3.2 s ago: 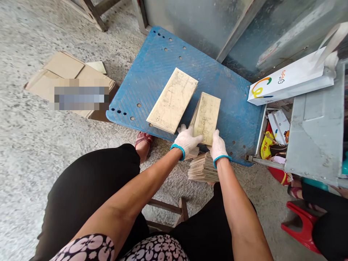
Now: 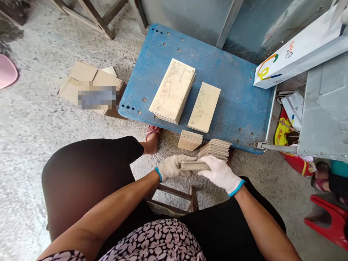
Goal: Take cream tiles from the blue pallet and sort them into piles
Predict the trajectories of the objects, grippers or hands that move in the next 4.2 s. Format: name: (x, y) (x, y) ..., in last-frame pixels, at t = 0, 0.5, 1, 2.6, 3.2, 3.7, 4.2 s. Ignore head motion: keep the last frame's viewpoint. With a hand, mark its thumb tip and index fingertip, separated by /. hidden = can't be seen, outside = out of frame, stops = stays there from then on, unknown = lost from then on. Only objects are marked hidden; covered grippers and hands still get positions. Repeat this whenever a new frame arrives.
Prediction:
bunch of cream tiles: (195, 166) (185, 155) (185, 153) (190, 147) stops
right hand: (199, 173)/(197, 162) (188, 161)/(189, 155) (189, 158)/(190, 151) unknown

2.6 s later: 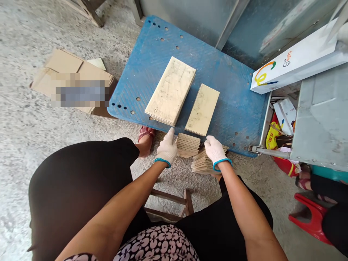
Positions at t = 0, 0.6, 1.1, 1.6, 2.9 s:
bunch of cream tiles: (203, 109) (204, 109) (203, 110) (205, 109) (213, 128)
left hand: (173, 143)/(172, 130) (189, 128)/(188, 118) (189, 127)/(191, 120) (195, 119)/(191, 117) (216, 109)/(215, 109)

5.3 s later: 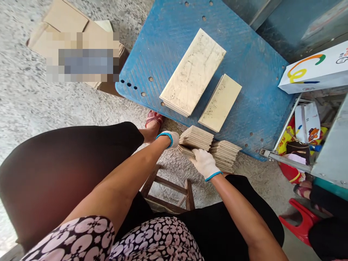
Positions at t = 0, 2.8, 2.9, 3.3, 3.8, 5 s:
bunch of cream tiles: (221, 103) (234, 104) (237, 104) (239, 134) (220, 180) (183, 166)
right hand: (189, 158)/(193, 155) (249, 115)/(234, 120) (251, 116)/(235, 121) (253, 154)/(237, 149) (238, 202)/(250, 173) (186, 177)/(187, 170)

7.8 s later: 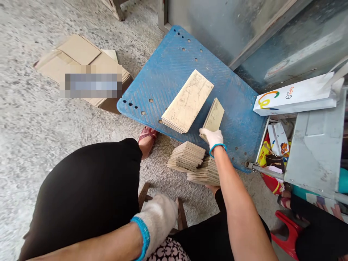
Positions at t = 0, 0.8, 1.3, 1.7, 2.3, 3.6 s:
bunch of cream tiles: (213, 119) (204, 191) (184, 186) (200, 192) (203, 217) (182, 179)
left hand: (159, 133)/(163, 133) (209, 183)/(207, 177) (187, 178)/(185, 178) (195, 200)/(195, 192) (183, 217)/(193, 207) (173, 183)/(173, 178)
right hand: (202, 130)/(212, 132) (202, 226)/(198, 203) (173, 219)/(191, 193) (221, 195)/(235, 174) (213, 226)/(210, 216) (184, 185)/(184, 179)

